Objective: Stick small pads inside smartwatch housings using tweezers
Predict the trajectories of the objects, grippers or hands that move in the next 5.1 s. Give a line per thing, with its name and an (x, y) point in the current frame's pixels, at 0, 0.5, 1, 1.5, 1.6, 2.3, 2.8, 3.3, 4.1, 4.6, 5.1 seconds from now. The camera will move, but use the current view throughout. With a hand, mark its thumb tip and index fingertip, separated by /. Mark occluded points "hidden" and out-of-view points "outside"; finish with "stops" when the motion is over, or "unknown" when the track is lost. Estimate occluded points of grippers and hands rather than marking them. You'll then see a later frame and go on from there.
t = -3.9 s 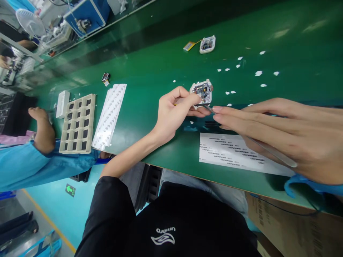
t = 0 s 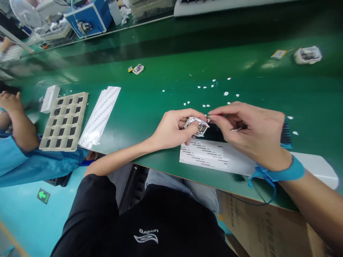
metal tweezers: (238, 128) (228, 139) (218, 131) (215, 131) (216, 125) (212, 136) (222, 126) (296, 81) (283, 161) (286, 161) (304, 111)
white smartwatch housing with yellow battery: (197, 127) (195, 125) (193, 124) (193, 124) (193, 123) (195, 125) (196, 127) (204, 139) (204, 148) (202, 146) (211, 129)
left hand: (200, 123)/(205, 124) (199, 120)/(204, 122) (195, 120)/(195, 116) (195, 120)/(193, 118) (195, 120)/(193, 117) (198, 123)/(195, 121) (203, 125)/(198, 126) (214, 144)/(211, 142) (208, 150)/(205, 151) (207, 149)/(205, 150) (212, 138)/(219, 121)
right hand: (212, 114)/(208, 116) (214, 115)/(207, 112) (219, 118)/(205, 118) (214, 118)/(200, 114) (218, 116)/(206, 115) (216, 125)/(197, 121) (203, 121)/(198, 122) (272, 84)/(248, 108) (271, 149)/(246, 168) (271, 151)/(245, 165) (281, 103)/(248, 121)

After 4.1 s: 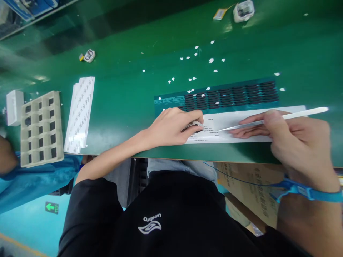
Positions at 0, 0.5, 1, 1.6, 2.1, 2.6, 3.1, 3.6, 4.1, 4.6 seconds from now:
metal tweezers: (273, 120) (277, 119) (306, 50) (264, 68) (260, 70) (249, 63) (216, 91) (235, 84) (225, 107) (222, 121)
white smartwatch housing with yellow battery: (195, 126) (193, 124) (201, 102) (196, 98) (197, 98) (170, 68) (178, 110) (179, 113) (174, 69) (170, 81)
thin black adhesive pad: hidden hidden hidden hidden hidden hidden hidden (184, 81) (184, 85) (175, 95)
left hand: (200, 127)/(197, 129) (199, 126)/(197, 127) (202, 113)/(207, 92) (203, 111)/(209, 89) (206, 112)/(212, 90) (171, 78)/(177, 72) (174, 110)/(180, 116) (179, 113)/(183, 119) (166, 79)/(171, 81) (171, 83)/(171, 85)
right hand: (262, 110)/(238, 135) (263, 112)/(238, 132) (281, 44)/(238, 83) (240, 60)/(216, 94) (237, 65)/(214, 96) (213, 78)/(207, 89) (197, 100)/(188, 104) (205, 86)/(196, 83) (218, 104)/(204, 95) (217, 122)/(193, 119)

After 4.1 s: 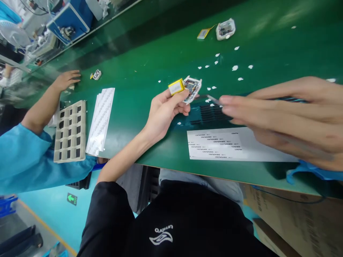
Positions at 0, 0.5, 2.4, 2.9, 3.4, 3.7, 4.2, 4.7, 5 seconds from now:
metal tweezers: (252, 123) (248, 139) (265, 113) (256, 121) (248, 114) (244, 111) (271, 89) (251, 114) (255, 120)
white smartwatch housing with yellow battery: (191, 89) (187, 99) (189, 94) (134, 55) (124, 69) stops
white smartwatch housing with yellow battery: (226, 29) (226, 29) (226, 29) (226, 29) (226, 29) (188, 50) (222, 90) (213, 109) (210, 108)
thin black adhesive pad: (203, 97) (192, 108) hidden hidden hidden hidden hidden hidden hidden
left hand: (183, 89)/(189, 91) (189, 94)/(189, 96) (198, 100)/(191, 98) (143, 61)/(144, 55) (184, 42)/(188, 43) (182, 54)/(185, 50) (203, 82)/(197, 80) (221, 104)/(222, 99) (213, 102)/(215, 99)
right hand: (243, 120)/(225, 108) (242, 139)/(212, 134) (238, 112)/(225, 94) (226, 110)/(225, 102) (233, 106)/(222, 101) (223, 108)/(210, 101) (245, 94)/(229, 90) (223, 110)/(220, 106) (229, 111)/(217, 110)

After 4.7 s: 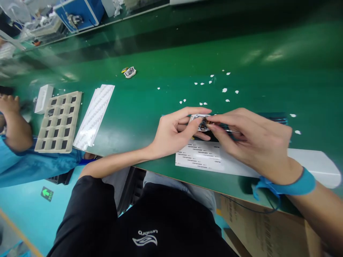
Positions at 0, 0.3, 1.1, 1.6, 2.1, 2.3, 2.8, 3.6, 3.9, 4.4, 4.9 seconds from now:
metal tweezers: (232, 131) (234, 138) (225, 142) (225, 144) (205, 143) (198, 143) (190, 139) (197, 135) (200, 133) (197, 132) hidden
white smartwatch housing with yellow battery: (200, 122) (198, 121) (196, 124) (194, 123) (201, 126) (213, 123) (244, 129) (286, 138) (257, 134) (250, 132) hidden
left hand: (209, 119)/(210, 115) (202, 116)/(205, 114) (210, 120)/(207, 119) (204, 120)/(207, 118) (201, 118)/(209, 121) (203, 118)/(207, 121) (210, 120)/(197, 124) (212, 129)/(200, 127) (213, 129)/(197, 128) (216, 126)/(196, 125) (215, 122)/(197, 118)
right hand: (210, 124)/(207, 120) (215, 126)/(205, 123) (207, 130)/(205, 130) (210, 131)/(201, 128) (213, 133)/(197, 130) (211, 133)/(196, 131) (199, 131)/(189, 129) (202, 120)/(199, 114) (198, 129)/(189, 118) (200, 126)/(190, 116) (230, 107)/(203, 92)

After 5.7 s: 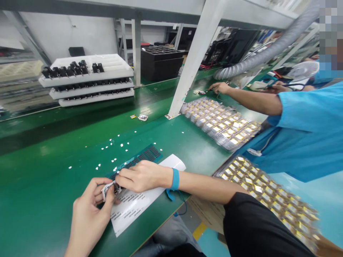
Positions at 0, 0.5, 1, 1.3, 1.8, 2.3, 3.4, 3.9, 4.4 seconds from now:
metal tweezers: hidden hidden (121, 172) (133, 151) (157, 168) (158, 175) (127, 168) (131, 166) (129, 170)
white smartwatch housing with yellow battery: (111, 191) (110, 190) (114, 192) (126, 203) (142, 213) (142, 210) (126, 187) (125, 187) (90, 173)
left hand: (114, 184)/(108, 184) (115, 187)/(105, 188) (118, 186)/(109, 183) (133, 201)/(134, 198) (144, 218)/(146, 207) (143, 215)/(146, 206) (128, 194)/(134, 174) (124, 193)/(130, 176) (92, 170)/(94, 163)
right hand: (122, 179)/(121, 179) (118, 186)/(110, 179) (112, 182)/(114, 182) (124, 153)/(123, 168) (147, 173)/(154, 178) (149, 182)/(158, 188) (114, 175)/(127, 177) (117, 173)/(125, 179) (114, 180)/(117, 178)

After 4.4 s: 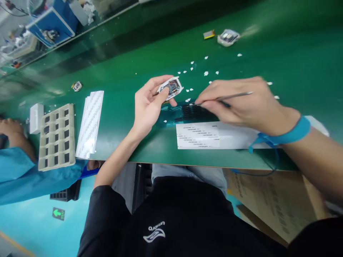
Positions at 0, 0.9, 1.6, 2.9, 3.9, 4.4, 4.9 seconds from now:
metal tweezers: (225, 98) (211, 112) (220, 121) (221, 118) (213, 92) (213, 97) hidden
white smartwatch housing with yellow battery: (170, 89) (181, 126) (177, 92) (176, 97) (177, 94) (128, 66) (116, 68)
left hand: (176, 83)/(175, 79) (174, 127)/(178, 126) (174, 91)/(176, 95) (180, 97)/(179, 95) (181, 101)/(174, 90) (127, 71)/(130, 65) unknown
right hand: (199, 102)/(196, 104) (196, 108)/(188, 109) (207, 112)/(193, 110) (219, 126)/(195, 111) (206, 95)/(196, 89) (207, 98)/(200, 96) (215, 84)/(207, 82)

